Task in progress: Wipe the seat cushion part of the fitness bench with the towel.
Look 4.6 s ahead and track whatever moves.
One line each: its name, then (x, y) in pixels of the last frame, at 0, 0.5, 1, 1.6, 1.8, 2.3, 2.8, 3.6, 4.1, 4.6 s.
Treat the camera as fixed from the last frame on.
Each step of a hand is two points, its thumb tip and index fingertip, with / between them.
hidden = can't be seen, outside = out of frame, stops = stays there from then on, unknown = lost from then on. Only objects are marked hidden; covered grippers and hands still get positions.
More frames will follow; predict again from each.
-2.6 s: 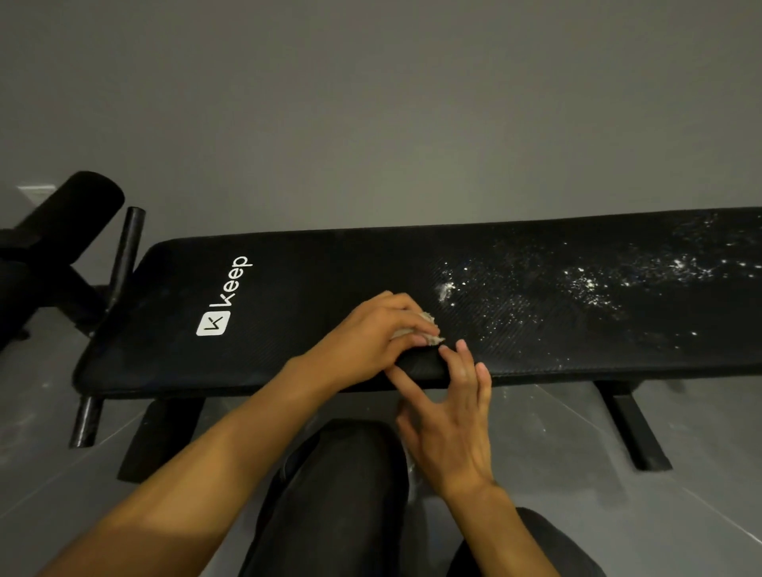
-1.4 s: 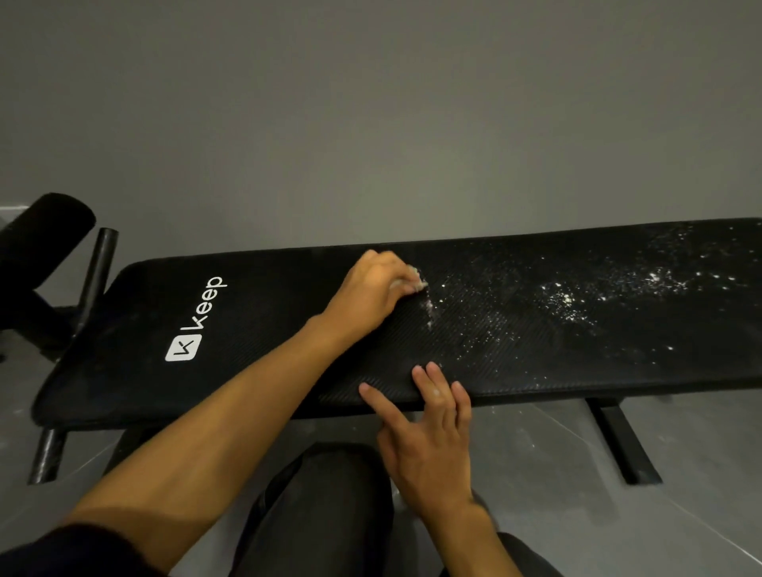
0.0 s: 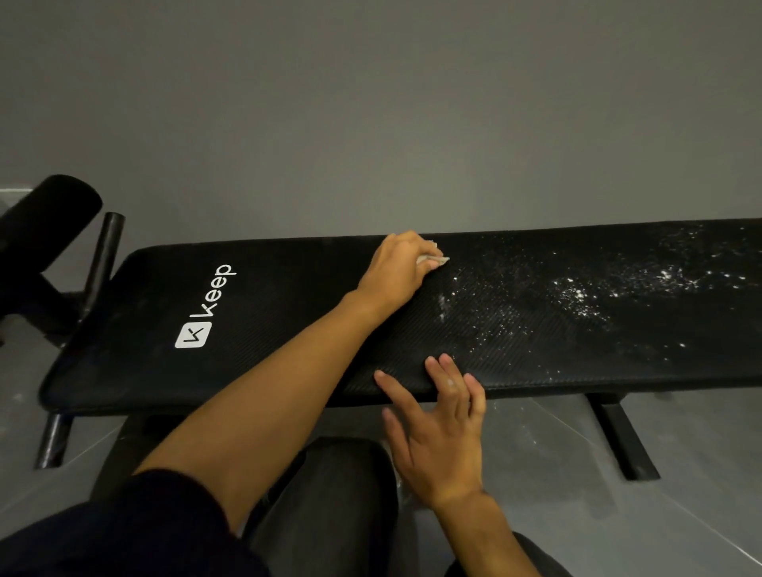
small crumpled white towel: (432, 257) (443, 277) (449, 297) (448, 349) (441, 314) (438, 283) (460, 297) (455, 255) (453, 265) (463, 304)
left hand: (435, 263)/(441, 254) (444, 284)/(452, 272) (453, 301)/(460, 291) (446, 361)/(458, 346) (445, 323)/(453, 309) (443, 283)/(447, 273) (458, 305)/(466, 296) (454, 261)/(461, 254) (449, 270)/(457, 260) (453, 312)/(467, 300)
right hand: (392, 401)/(387, 364) (408, 406)/(406, 367) (494, 406)/(506, 362) (495, 398)/(506, 359) (495, 398)/(506, 359) (490, 378)/(503, 365) (489, 377)/(501, 359) (486, 373)/(500, 357) stops

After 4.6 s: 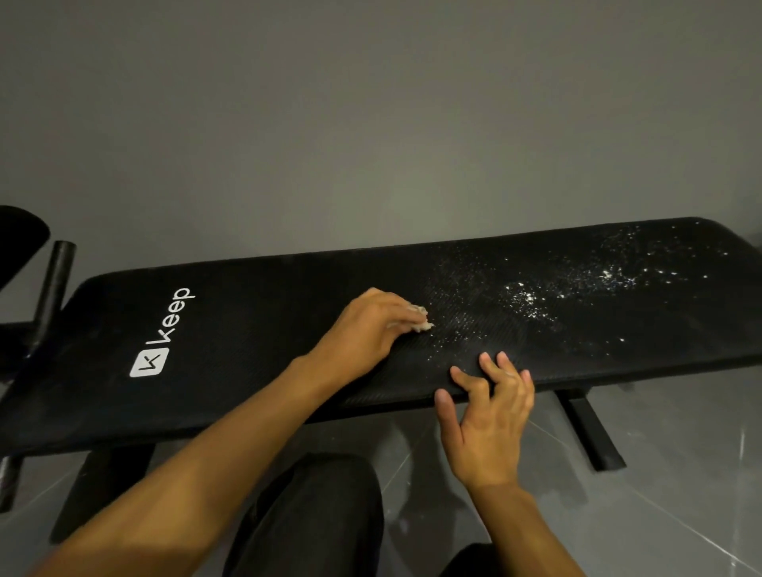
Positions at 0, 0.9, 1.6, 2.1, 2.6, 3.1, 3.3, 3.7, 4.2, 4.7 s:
small crumpled white towel: (420, 320) (438, 367) (453, 302) (459, 322) (474, 334) (471, 338) (480, 359) (468, 325) (444, 281) (469, 298)
left hand: (411, 328)/(424, 316) (429, 376)/(445, 363) (445, 307)/(457, 300) (454, 328)/(462, 321) (470, 337)/(481, 331) (467, 340)/(480, 335) (472, 361)/(487, 361) (466, 328)/(475, 316) (444, 283)/(450, 271) (460, 303)/(471, 294)

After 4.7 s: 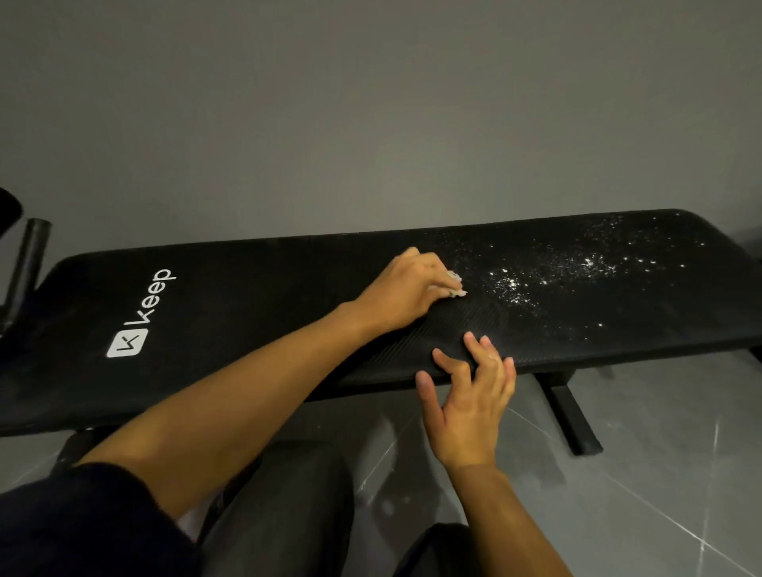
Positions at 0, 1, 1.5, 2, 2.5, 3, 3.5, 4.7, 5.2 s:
small crumpled white towel: (454, 285) (431, 231) (427, 222) (435, 267) (458, 324) (453, 333) (454, 301) (464, 298) (459, 276)
left hand: (445, 290)/(456, 282) (432, 233)/(436, 228) (424, 223)/(428, 220) (433, 268)/(441, 259) (456, 331)/(469, 321) (451, 334)/(464, 324) (458, 306)/(466, 295) (466, 305)/(475, 290) (463, 280)/(471, 267)
right hand: (424, 366)/(440, 349) (425, 361)/(438, 344) (423, 364)/(439, 346) (423, 362)/(439, 346) (423, 364)/(440, 346) (428, 371)/(446, 350) (470, 372)/(485, 341) (476, 350)/(486, 343) (483, 335)/(489, 329)

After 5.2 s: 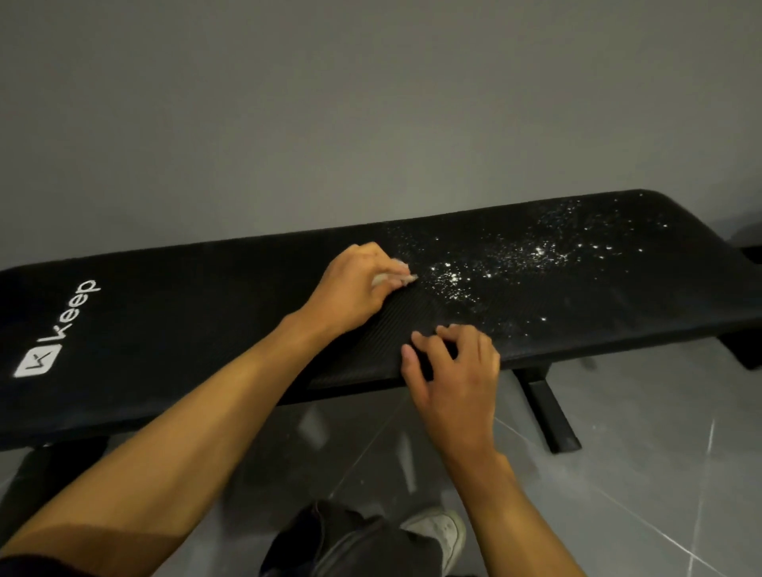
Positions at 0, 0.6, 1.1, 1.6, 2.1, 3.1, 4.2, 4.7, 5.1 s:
small crumpled white towel: (396, 277) (383, 236) (380, 220) (404, 245) (405, 224) (445, 305) (444, 334) (453, 296) (437, 261)
left hand: (400, 281)/(410, 266) (381, 240)/(388, 230) (382, 223)/(387, 217) (401, 247)/(411, 238) (402, 228)/(410, 220) (440, 310)/(456, 299) (434, 342)/(453, 327) (450, 303)/(463, 286) (434, 264)/(443, 250)
right hand: (414, 342)/(424, 335) (420, 346)/(422, 333) (419, 342)/(422, 332) (420, 342)/(421, 332) (419, 343)/(420, 332) (420, 344)/(422, 331) (432, 378)/(437, 348) stops

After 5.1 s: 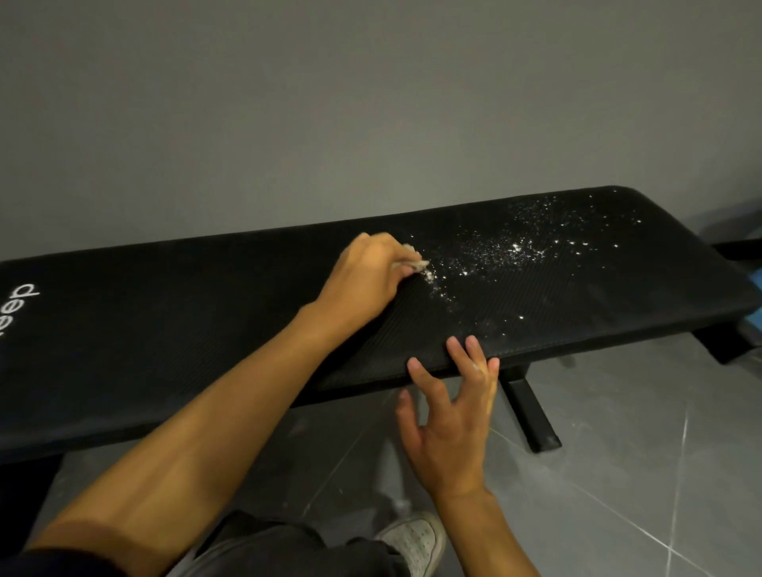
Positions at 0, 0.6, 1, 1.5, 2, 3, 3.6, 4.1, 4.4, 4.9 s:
small crumpled white towel: (413, 262) (434, 290) (431, 276) (421, 261) (431, 267) (405, 257) (399, 249) (429, 287) (413, 252) (422, 255)
left hand: (410, 265)/(419, 250) (430, 296)/(445, 282) (428, 282)/(441, 269) (420, 263)/(430, 254) (426, 269)/(436, 262) (402, 273)/(409, 236) (401, 247)/(394, 223) (438, 292)/(447, 279) (414, 251)/(419, 238) (426, 257)/(437, 249)

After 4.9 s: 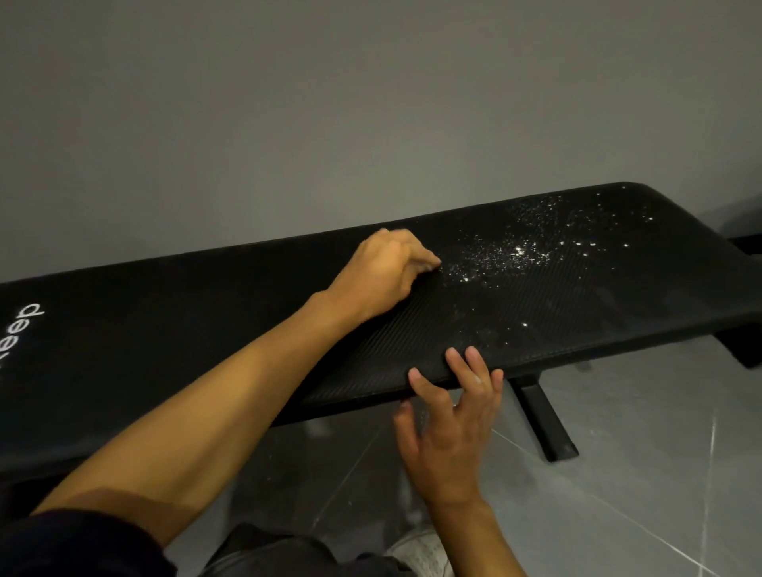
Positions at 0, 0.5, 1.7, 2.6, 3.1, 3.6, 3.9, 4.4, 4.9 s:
small crumpled white towel: (420, 263) (422, 252) (431, 252) (463, 325) (455, 331) (466, 328) (461, 364) (511, 318) (498, 295)
left hand: (424, 265)/(436, 256) (414, 263)/(428, 255) (435, 253)/(448, 245) (461, 324)/(481, 315) (461, 333)/(481, 324) (466, 337)/(481, 303) (431, 393)/(459, 321) (438, 396)/(452, 339) (442, 395)/(450, 327)
right hand: (406, 392)/(415, 364) (406, 393)/(414, 365) (406, 394)/(414, 366) (413, 397)/(416, 367) (420, 413)/(416, 367) (446, 414)/(468, 377) (436, 357)/(470, 321) (509, 328)/(507, 304) (494, 293)/(501, 288)

